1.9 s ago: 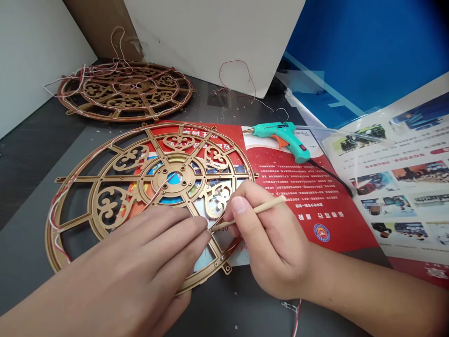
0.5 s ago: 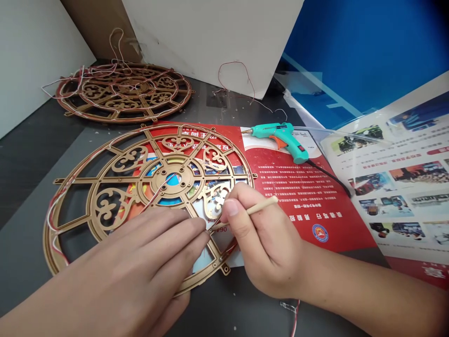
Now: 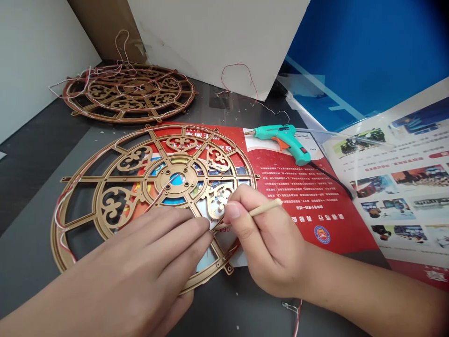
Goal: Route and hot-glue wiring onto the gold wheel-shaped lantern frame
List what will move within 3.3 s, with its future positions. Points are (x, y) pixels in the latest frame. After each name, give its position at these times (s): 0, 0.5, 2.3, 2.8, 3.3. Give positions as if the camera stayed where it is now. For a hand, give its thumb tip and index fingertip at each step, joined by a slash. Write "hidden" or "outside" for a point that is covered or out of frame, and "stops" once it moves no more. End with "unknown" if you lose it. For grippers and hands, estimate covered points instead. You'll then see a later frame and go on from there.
thin wooden stick: (248, 214) (257, 209) (248, 217) (242, 219) (249, 215)
right hand: (214, 205)/(236, 231) (238, 187)/(243, 226) (209, 212)/(234, 231) (204, 217)/(230, 232) (219, 209)/(234, 227)

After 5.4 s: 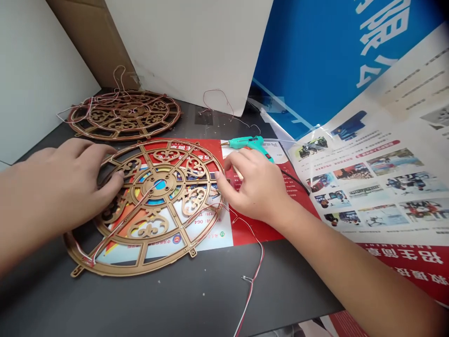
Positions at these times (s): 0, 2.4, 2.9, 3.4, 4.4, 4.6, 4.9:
gold wheel-shaped lantern frame: (157, 191) hidden hidden (168, 210) stops
red and white LED wire: (235, 217) (221, 215) (217, 224) (219, 228) (210, 223) stops
right hand: (217, 171)/(228, 178) (216, 241)/(205, 206) (218, 247)/(209, 228) (222, 239)/(210, 236) (213, 239)/(196, 214) (211, 230)/(197, 211) (207, 238)/(197, 214)

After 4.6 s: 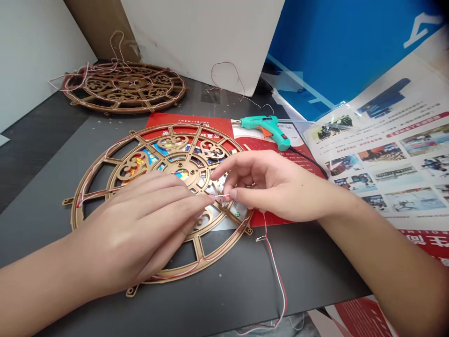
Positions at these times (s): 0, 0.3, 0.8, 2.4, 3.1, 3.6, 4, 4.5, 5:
red and white LED wire: (223, 198) (221, 199) (221, 211) (215, 220) (225, 211) (226, 210) (225, 207) stops
left hand: (186, 212)/(216, 209) (198, 211)/(209, 211) (205, 222)/(217, 222) (196, 219)/(207, 229) unknown
right hand: (224, 207)/(208, 187) (220, 215)/(208, 190) (218, 226)/(209, 197) (207, 217)/(195, 201) (226, 216)/(215, 185) (219, 211)/(217, 191) (224, 209)/(225, 204) (227, 206)/(232, 216) (227, 211)/(232, 221)

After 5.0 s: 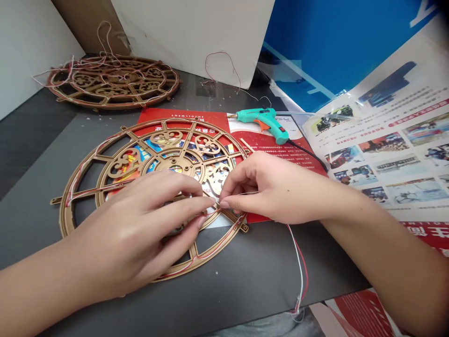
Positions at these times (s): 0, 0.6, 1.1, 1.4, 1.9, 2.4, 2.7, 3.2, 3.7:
red and white LED wire: (218, 204) (221, 203) (234, 200) stops
left hand: (193, 214)/(213, 212) (199, 227)/(226, 216) (198, 226)/(223, 221) (196, 226)/(220, 220) (197, 226)/(218, 221) (203, 219)/(213, 225) (202, 218)/(213, 225) (206, 219)/(213, 218) (203, 218)/(224, 207)
right hand: (223, 208)/(227, 218) (219, 204)/(215, 199) (238, 159)/(243, 159) (241, 163)/(235, 149) (242, 161)/(232, 138) (241, 157)/(235, 144) (270, 130)/(274, 120) (266, 131)/(270, 125) (265, 131)/(269, 125)

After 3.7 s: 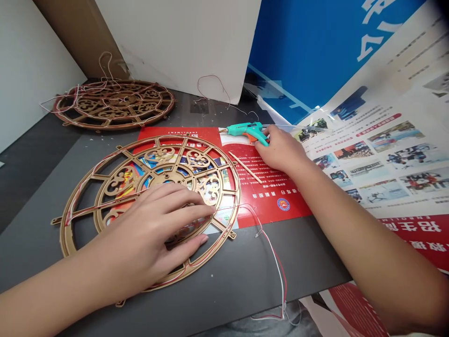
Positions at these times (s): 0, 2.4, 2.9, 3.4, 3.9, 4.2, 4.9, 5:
red and white LED wire: (226, 208) (212, 214) (213, 215) (215, 214) (217, 215) stops
right hand: (255, 142)/(259, 136) (211, 220)/(206, 227) (214, 221)/(210, 228) (226, 207)/(214, 226) (228, 210)/(220, 230) stops

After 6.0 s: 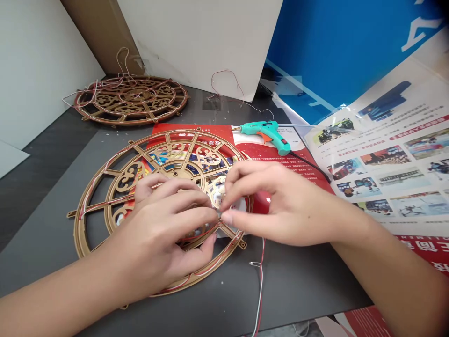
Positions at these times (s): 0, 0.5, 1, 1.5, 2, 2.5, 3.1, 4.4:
teal hot glue gun: (268, 132) (266, 130) (275, 113) (268, 115) (270, 122) (262, 140) (253, 154) (244, 162)
red and white LED wire: (222, 214) (232, 221) (233, 221) (234, 220) (234, 221) stops
right hand: (224, 212)/(226, 226) (272, 146)/(280, 137) (280, 134)/(276, 121) (260, 138)/(268, 132) (264, 142)/(269, 138) (261, 156)/(275, 153) (255, 168)/(270, 160) (246, 172)/(263, 168)

